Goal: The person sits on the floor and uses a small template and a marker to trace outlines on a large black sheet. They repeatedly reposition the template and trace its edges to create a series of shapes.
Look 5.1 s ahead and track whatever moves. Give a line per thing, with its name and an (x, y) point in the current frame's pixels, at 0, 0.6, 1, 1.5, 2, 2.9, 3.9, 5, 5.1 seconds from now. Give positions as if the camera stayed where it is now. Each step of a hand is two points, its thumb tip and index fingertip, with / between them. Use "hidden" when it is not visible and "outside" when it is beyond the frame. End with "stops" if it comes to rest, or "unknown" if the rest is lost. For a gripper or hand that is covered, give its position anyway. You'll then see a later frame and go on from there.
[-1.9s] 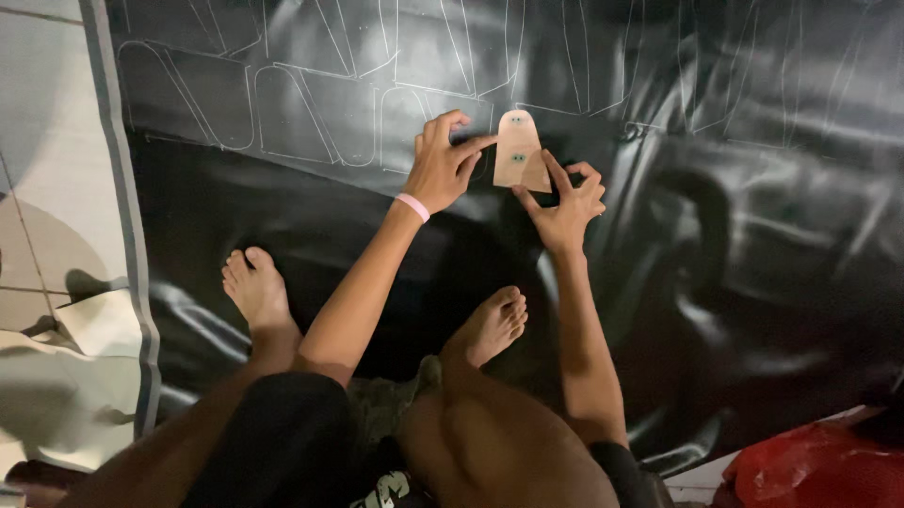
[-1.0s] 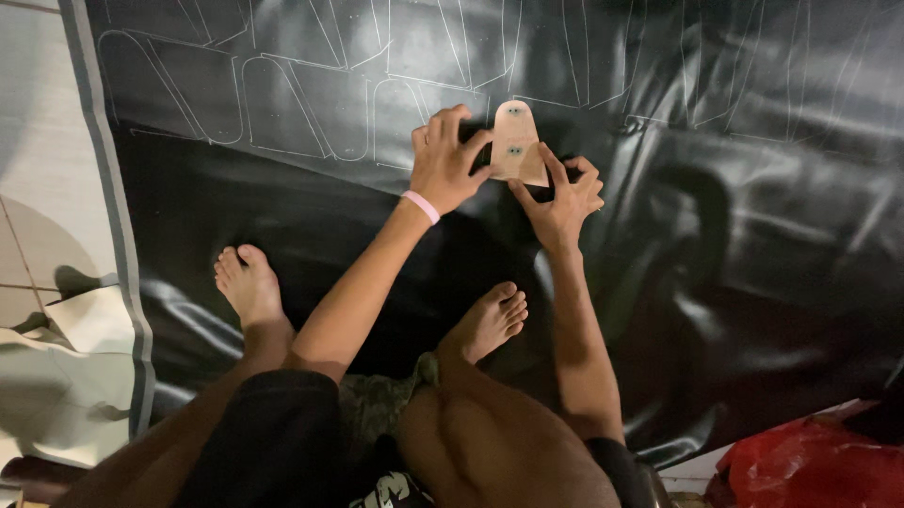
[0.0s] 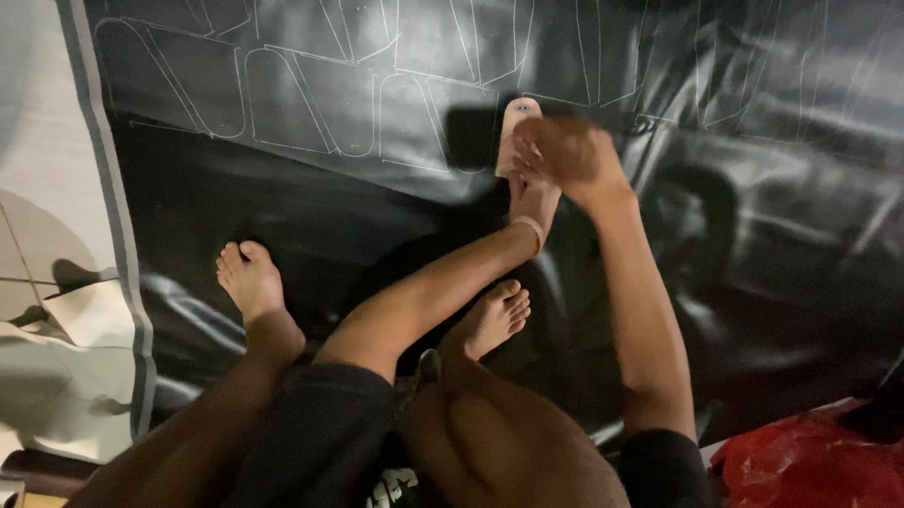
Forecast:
tan cardboard template: (521, 138) (521, 138) (521, 138) (521, 138) (521, 138) (526, 133) (574, 137) stops
thin marker pen: hidden hidden (568, 183) (534, 150) (536, 109) hidden hidden hidden hidden
left hand: (508, 170)/(531, 143) (509, 169)/(529, 160) (504, 165)/(517, 164) (501, 166)/(509, 168) (510, 165)/(516, 160) (543, 138)/(515, 120) (534, 168)/(549, 134) (584, 213)/(589, 190) (589, 203)/(588, 179)
right hand: (537, 153)/(529, 141) (546, 214)/(534, 194) (589, 194)/(577, 188) (565, 161)/(549, 160) (559, 118)/(550, 115) (597, 183)/(616, 163) (569, 186)/(601, 150) (593, 181)/(579, 169) (594, 180)/(581, 170)

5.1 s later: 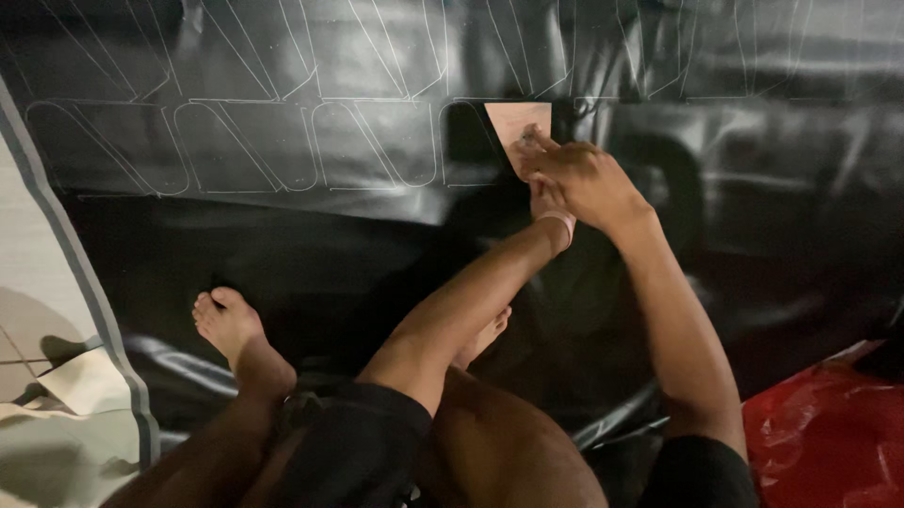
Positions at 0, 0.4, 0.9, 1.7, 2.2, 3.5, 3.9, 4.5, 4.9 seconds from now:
tan cardboard template: (523, 134) (523, 134) (523, 134) (523, 134) (523, 134) (475, 104) (569, 126) stops
thin marker pen: hidden hidden (576, 102) (566, 157) (549, 164) hidden hidden hidden hidden
left hand: (561, 194)/(557, 170) (550, 181)/(552, 157) (545, 159)/(548, 138) (515, 152)/(537, 132) (521, 152)/(539, 94) (497, 92)/(471, 87) (536, 142)/(526, 114) (524, 144)/(542, 114) (523, 144)/(541, 113)
right hand: (547, 177)/(531, 170) (519, 130)/(508, 104) (608, 108)/(590, 103) (588, 172)/(578, 162) (577, 168)/(563, 166) (655, 154)/(643, 159) (571, 173)/(601, 117) (587, 160)/(594, 121) (582, 162)/(593, 122)

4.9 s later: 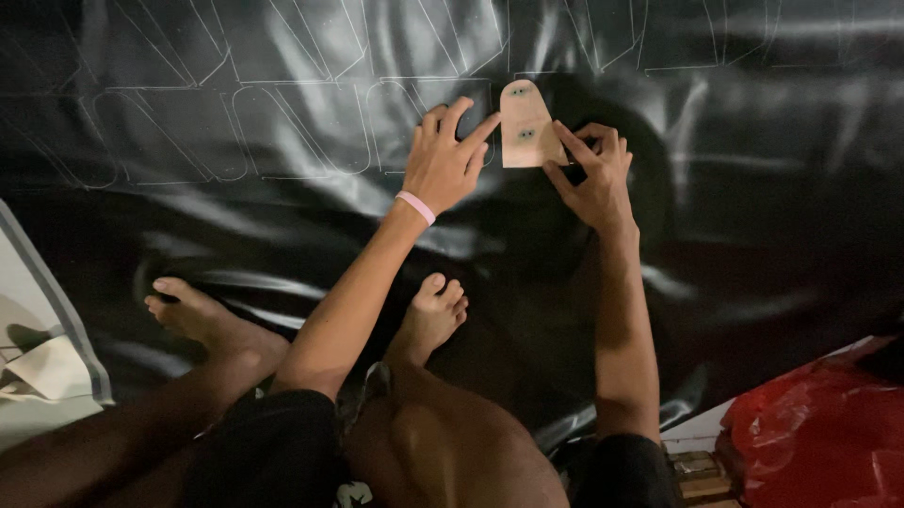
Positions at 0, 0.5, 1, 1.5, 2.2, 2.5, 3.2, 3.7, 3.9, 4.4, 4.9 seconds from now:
thin marker pen: hidden hidden hidden hidden hidden (578, 170) (565, 140) (549, 129) (544, 130) (541, 92) hidden
left hand: (481, 148)/(498, 117) (482, 148)/(498, 117) (511, 150)/(521, 119) (544, 178)/(556, 144) (551, 167)/(554, 141) (525, 154)/(547, 139) (507, 158)/(536, 146) (511, 154)/(537, 144) (504, 157)/(535, 146) (511, 149)/(540, 136) (522, 138)/(564, 104)
right hand: (546, 167)/(556, 126) (547, 163)/(555, 125) (553, 167)/(563, 126) (544, 164)/(535, 160) (597, 128)/(579, 104) (603, 191)/(590, 183) (595, 153)/(582, 146) (577, 136)/(564, 131) (577, 128)/(563, 127) (578, 91)/(563, 89) (587, 92)/(573, 87)

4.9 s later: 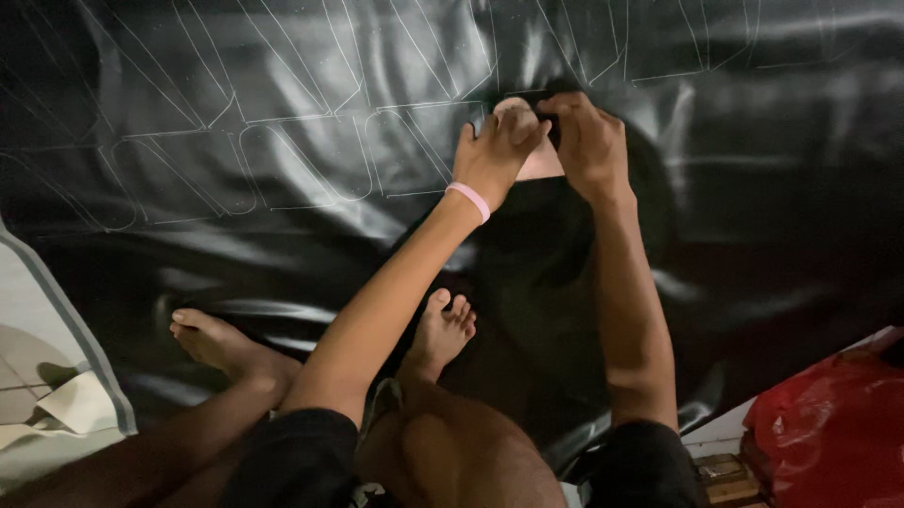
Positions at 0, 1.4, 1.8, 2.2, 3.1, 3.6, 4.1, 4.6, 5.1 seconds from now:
tan cardboard template: (528, 144) (577, 124) stops
thin marker pen: hidden hidden hidden hidden hidden hidden hidden (635, 95) (602, 169)
left hand: (506, 155)/(544, 119) (541, 169)/(549, 121) (533, 166)/(542, 124) (537, 164)/(545, 118) (565, 143)/(570, 103) (594, 190)/(593, 169) (606, 193)/(607, 163) (601, 165)/(601, 142) (575, 142)/(583, 137)
right hand: (563, 107)/(549, 104) (591, 175)/(613, 139) (586, 175)/(608, 136) (582, 173)/(607, 135) (587, 172)/(611, 136) (595, 183)/(572, 150) (574, 129)/(558, 98) (673, 101)/(651, 96) (636, 182)/(621, 175)

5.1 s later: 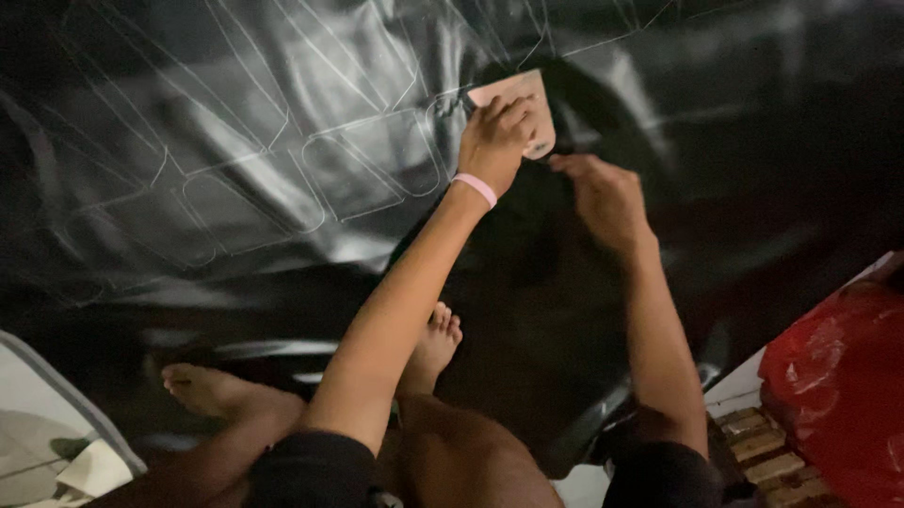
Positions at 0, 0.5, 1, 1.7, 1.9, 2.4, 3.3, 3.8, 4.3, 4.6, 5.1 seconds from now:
tan cardboard template: (521, 109) (521, 109) (521, 109) (521, 109) (521, 127) (284, 234) (192, 308) (69, 389) (11, 402) outside outside
thin marker pen: (548, 159) (559, 146) (551, 129) (571, 126) hidden hidden hidden hidden hidden hidden hidden
left hand: (522, 136)/(529, 129) (519, 142)/(532, 127) (529, 139)/(542, 81) (520, 144)/(559, 104) (539, 141)/(551, 113) (264, 280)/(285, 260) (241, 340)/(238, 310) (73, 379)/(40, 349) (70, 376)/(48, 347) (71, 377)/(49, 348) (122, 350)/(109, 321)
right hand: (583, 167)/(567, 164) (588, 147)/(572, 148) (585, 130)/(567, 130) (603, 154)/(590, 145) (580, 254)/(576, 259) (579, 253)/(586, 252) (354, 331)/(343, 311) (147, 386)/(155, 343) (117, 375)/(126, 332) (114, 374)/(118, 331) (126, 318)/(123, 304)

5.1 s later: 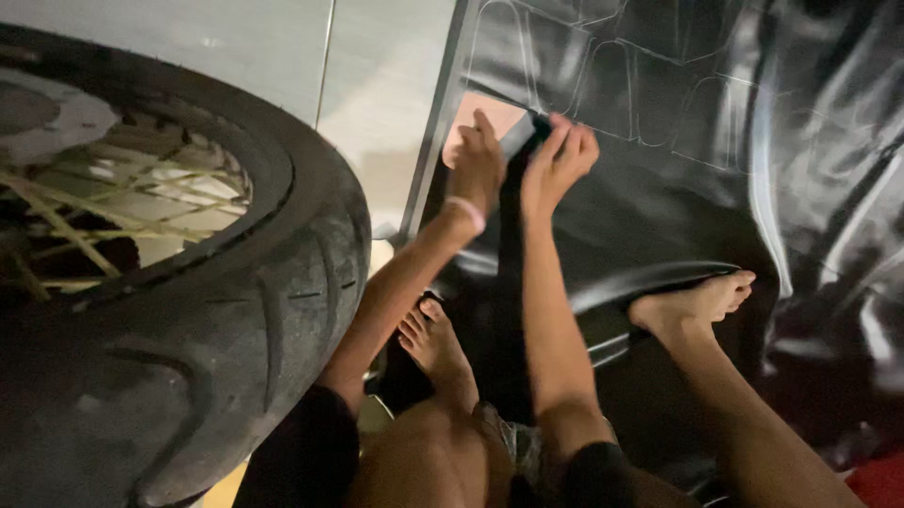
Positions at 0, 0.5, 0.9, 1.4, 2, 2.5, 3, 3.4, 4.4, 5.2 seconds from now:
tan cardboard template: (480, 126) (480, 126) (480, 126) (480, 126) (480, 126) (480, 126) (480, 126) (480, 126) (480, 126) (528, 195)
thin marker pen: hidden hidden hidden hidden (523, 127) (494, 150) (466, 171) hidden hidden hidden
left hand: (472, 165)/(481, 134) (459, 163)/(490, 129) (485, 144)/(486, 120) (456, 157)/(477, 139) (457, 154)/(472, 145) (454, 153)/(476, 142) (454, 149)/(472, 116) (455, 143)/(465, 118) (460, 140)/(473, 111) (499, 222)/(480, 215)
right hand: (556, 127)/(557, 115) (465, 150)/(457, 135) (495, 105)/(489, 96) (530, 146)/(517, 133) (535, 149)/(526, 134) (463, 199)/(452, 182) (487, 183)/(478, 171) (490, 167)/(481, 156) (494, 126)/(488, 122) (515, 229)/(561, 196)

